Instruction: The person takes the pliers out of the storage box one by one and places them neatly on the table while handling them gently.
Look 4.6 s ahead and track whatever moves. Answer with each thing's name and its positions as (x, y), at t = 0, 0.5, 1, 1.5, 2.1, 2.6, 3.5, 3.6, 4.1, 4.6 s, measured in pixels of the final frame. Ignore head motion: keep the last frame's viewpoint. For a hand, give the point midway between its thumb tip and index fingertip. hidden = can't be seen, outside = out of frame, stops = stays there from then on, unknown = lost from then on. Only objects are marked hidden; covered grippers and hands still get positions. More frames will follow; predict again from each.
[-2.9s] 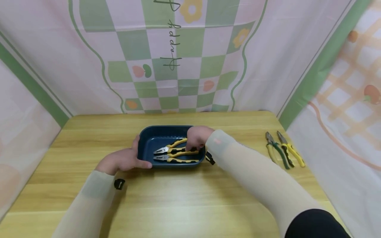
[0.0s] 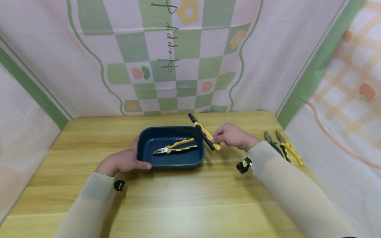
yellow and black pliers: (202, 130) (217, 134) (221, 141) (219, 142) (222, 143) (235, 144) (248, 145) (250, 145) (257, 146) (260, 147)
right hand: (222, 143) (232, 145) (239, 153) (229, 148) (226, 147) (239, 153) (251, 151) (254, 151) (262, 153) (264, 153)

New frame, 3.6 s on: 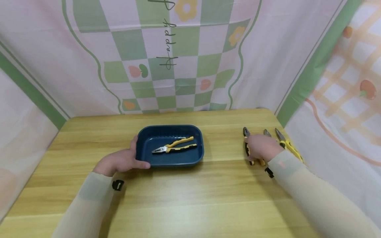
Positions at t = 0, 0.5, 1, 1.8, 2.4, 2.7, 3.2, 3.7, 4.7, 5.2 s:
yellow and black pliers: (249, 143) (257, 145) (259, 145) (259, 143) (258, 139) stops
right hand: (253, 149) (262, 151) (263, 151) (229, 131) (196, 124) (187, 127) (187, 139) (191, 144) (183, 146) (184, 138)

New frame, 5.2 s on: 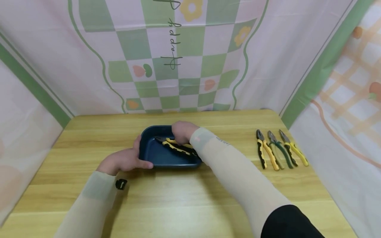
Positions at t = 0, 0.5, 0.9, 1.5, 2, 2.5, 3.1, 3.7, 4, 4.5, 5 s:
yellow and black pliers: (171, 144) (171, 136) (176, 129) (206, 116) (221, 126) (223, 137) (222, 138) (223, 141) (229, 142) (239, 143) (244, 144)
right hand: (187, 138) (189, 137) (194, 132) (217, 121) (234, 131) (237, 141) (235, 139) (230, 147) (236, 147) (245, 147) (251, 148)

